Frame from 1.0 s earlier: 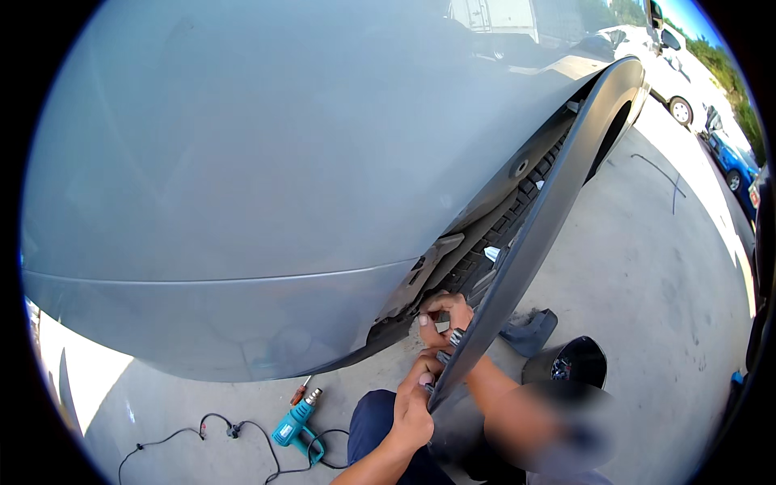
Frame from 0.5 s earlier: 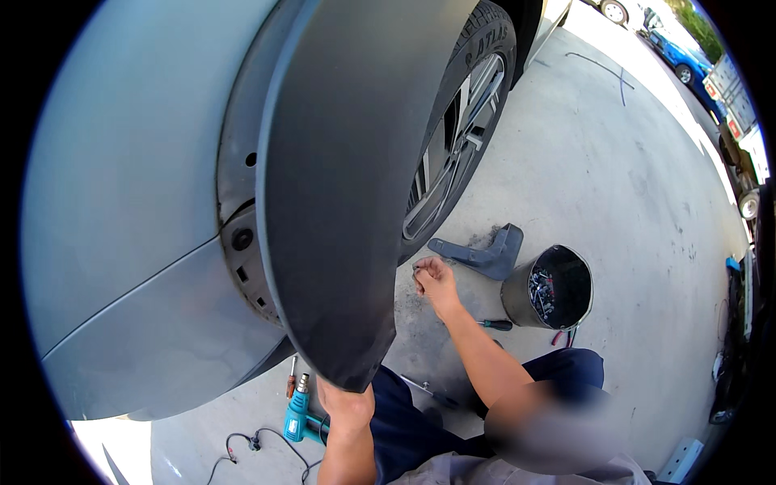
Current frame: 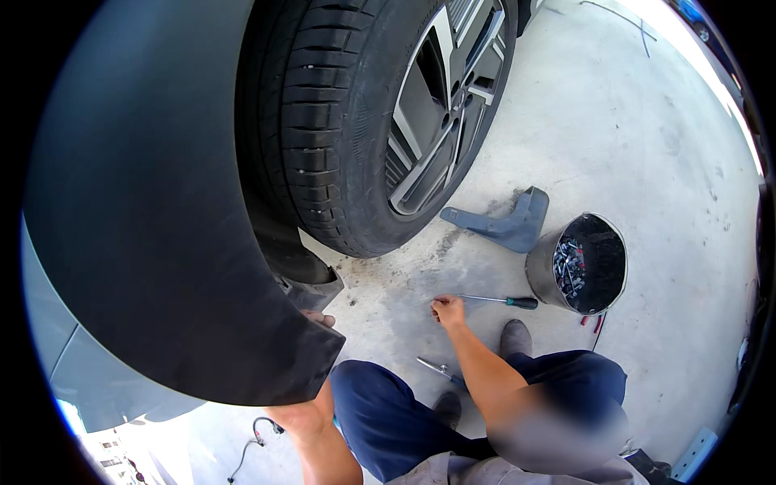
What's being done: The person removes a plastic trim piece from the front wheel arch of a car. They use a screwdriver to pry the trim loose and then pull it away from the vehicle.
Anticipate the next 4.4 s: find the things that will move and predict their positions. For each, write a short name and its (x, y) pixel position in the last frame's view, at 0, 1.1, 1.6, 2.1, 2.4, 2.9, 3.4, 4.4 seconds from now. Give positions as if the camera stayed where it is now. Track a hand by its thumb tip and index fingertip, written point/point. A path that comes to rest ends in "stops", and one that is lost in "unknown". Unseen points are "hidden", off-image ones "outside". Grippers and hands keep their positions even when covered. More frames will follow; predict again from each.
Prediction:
dark plastic wheel arch trim: (145, 218) (333, 154) (260, 259) (221, 350) (218, 350) (231, 361) (246, 365) (409, 74)
blue-gray handled screwdriver: (447, 375) (447, 375) (447, 380) (447, 385) (423, 303) (418, 218) (409, 219) (460, 283)
left hand: (248, 385)/(270, 315) (282, 331)/(308, 308) (298, 293)/(306, 255) (316, 372)/(283, 313) (325, 367)/(282, 324) (336, 392)/(279, 350) (338, 398)/(285, 363) (371, 362)/(324, 358)
right hand: (429, 301)/(430, 299) (425, 262)/(425, 266) (464, 272)/(473, 267) (459, 375)/(470, 361) (432, 286)/(440, 279) (425, 215)/(430, 206) (427, 220)/(419, 204) (412, 280)/(401, 272)

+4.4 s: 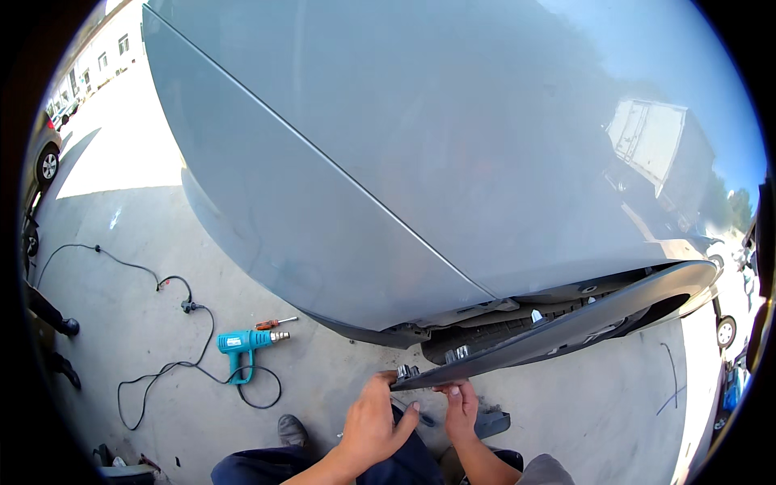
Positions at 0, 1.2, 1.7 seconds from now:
dark plastic wheel arch trim: (570, 333) (312, 255) (311, 257)
left hand: (416, 406)/(393, 377) (296, 307)/(300, 280) (320, 309)/(314, 272)
right hand: (448, 390)/(442, 379) (476, 426)/(479, 422) (529, 471)/(522, 473)

